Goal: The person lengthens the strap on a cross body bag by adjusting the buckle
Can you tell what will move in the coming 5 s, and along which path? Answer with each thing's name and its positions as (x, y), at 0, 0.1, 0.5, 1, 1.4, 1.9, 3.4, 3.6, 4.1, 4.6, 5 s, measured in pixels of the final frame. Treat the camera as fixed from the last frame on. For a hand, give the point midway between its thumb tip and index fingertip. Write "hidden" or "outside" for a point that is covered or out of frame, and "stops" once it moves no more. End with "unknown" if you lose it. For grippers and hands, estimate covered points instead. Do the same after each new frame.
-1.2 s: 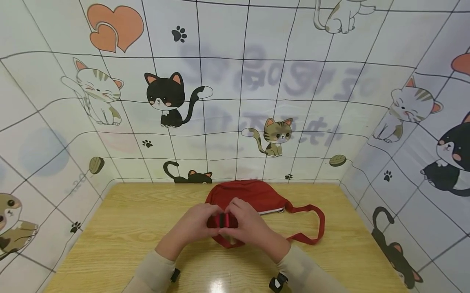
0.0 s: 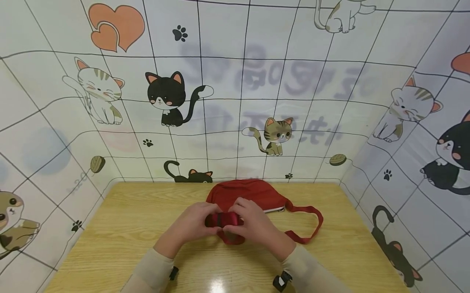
right hand: (229, 223) (231, 222) (238, 222) (238, 219) (244, 221) (249, 220) (238, 221) (243, 222) (250, 223) (235, 221) (249, 221)

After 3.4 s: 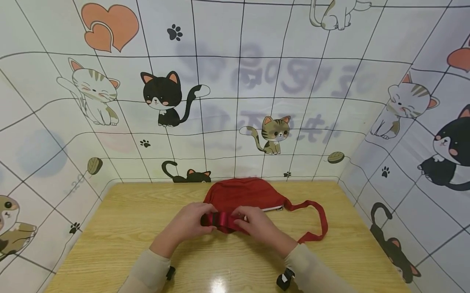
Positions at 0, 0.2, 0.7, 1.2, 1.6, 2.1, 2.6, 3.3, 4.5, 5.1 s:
left hand: (219, 222) (218, 224) (219, 223) (219, 223) (218, 224) (223, 223) (217, 223) (211, 222) (191, 221) (188, 222)
right hand: (236, 220) (241, 221) (249, 222) (234, 220) (247, 220) (229, 224) (225, 223) (225, 221) (241, 225) (235, 238)

